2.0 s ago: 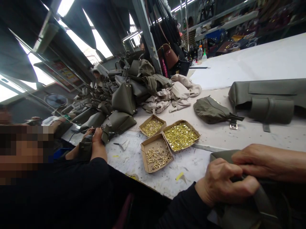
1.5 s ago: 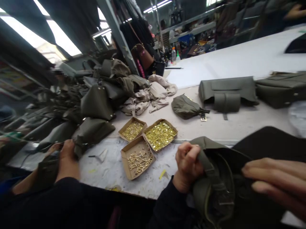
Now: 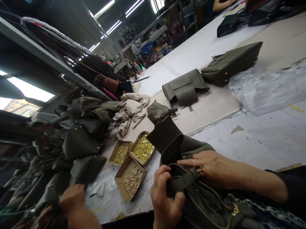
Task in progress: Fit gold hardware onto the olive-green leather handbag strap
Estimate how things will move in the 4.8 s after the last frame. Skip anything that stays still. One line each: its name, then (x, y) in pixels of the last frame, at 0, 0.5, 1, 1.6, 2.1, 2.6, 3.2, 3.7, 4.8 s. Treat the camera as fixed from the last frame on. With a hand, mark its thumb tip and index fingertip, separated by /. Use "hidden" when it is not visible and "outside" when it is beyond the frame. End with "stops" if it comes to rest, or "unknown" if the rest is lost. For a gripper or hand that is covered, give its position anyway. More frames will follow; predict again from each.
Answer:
olive-green leather handbag with strap: (196, 181) (181, 177) (184, 174) (185, 169) (187, 174) (186, 174) (184, 180) (183, 184) (177, 175)
left hand: (171, 187)/(169, 181) (134, 177)/(134, 182) unknown
right hand: (197, 174)/(188, 178) (201, 158)/(206, 159) (197, 142)/(187, 143) (189, 146)/(187, 144) (194, 150)/(193, 150) (195, 151)/(190, 152) (193, 154)/(188, 155) (192, 153)/(182, 157) (179, 147)/(183, 151)

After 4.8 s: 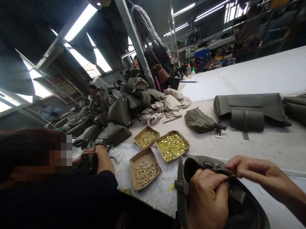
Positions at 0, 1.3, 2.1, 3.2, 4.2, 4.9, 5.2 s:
olive-green leather handbag with strap: (220, 197) (212, 191) (219, 201) (221, 204) (217, 204) (211, 207) (213, 204)
small gold rivet cap: hidden hidden (232, 171) (228, 171) (228, 177) hidden hidden
left hand: (226, 186)/(237, 180) (224, 184)/(229, 181) (219, 173)/(219, 169) (222, 178)/(230, 176) (222, 181)/(227, 182) (229, 198)/(228, 203) (237, 215)/(228, 217)
right hand: (236, 170)/(235, 176) (175, 143)/(176, 144) (235, 176)/(237, 176) (229, 174)/(229, 172) (240, 181)/(232, 180) (213, 164)/(205, 162) (224, 157)/(219, 157)

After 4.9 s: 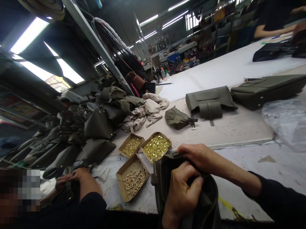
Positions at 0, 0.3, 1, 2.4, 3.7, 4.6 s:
olive-green leather handbag with strap: (187, 192) (187, 189) (197, 189) (200, 189) (204, 182) (205, 182)
left hand: (199, 180)/(198, 184) (201, 190)/(197, 196) (215, 210)/(211, 215) (188, 154)/(188, 153) (190, 155)/(188, 154) (189, 155)/(186, 154)
right hand: (186, 155)/(180, 155) (194, 147)/(191, 148) (195, 150)/(192, 151) (191, 145)/(185, 142) (193, 143)/(187, 144) (194, 145)/(187, 144)

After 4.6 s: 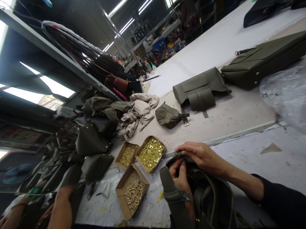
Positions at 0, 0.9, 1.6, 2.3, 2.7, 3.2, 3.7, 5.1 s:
olive-green leather handbag with strap: (201, 196) (200, 198) (201, 197) (201, 198) (202, 197) (200, 195) (198, 194) (191, 181)
right hand: (184, 152)/(177, 152) (184, 154)/(177, 155) (184, 155)/(177, 156) (184, 158)/(177, 159) (185, 166)/(176, 158) (184, 166)/(179, 161) (187, 168)/(179, 164) (187, 170)/(182, 167)

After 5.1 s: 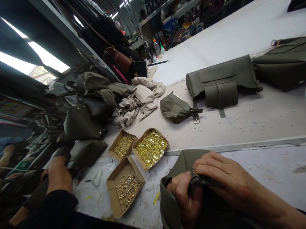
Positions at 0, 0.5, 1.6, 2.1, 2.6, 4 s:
olive-green leather handbag with strap: (208, 198) (210, 210) (195, 209) (192, 208) (193, 210) (190, 196)
left hand: (192, 181)/(189, 177) (190, 179)/(190, 171) (187, 159)/(186, 158) (194, 161)/(187, 157) (191, 158)/(187, 157) (187, 151)/(186, 147)
right hand: (203, 182)/(197, 178) (204, 183)/(197, 173) (193, 158)/(193, 154) (195, 156)/(194, 152) (195, 159)/(194, 153) (192, 148)/(194, 146)

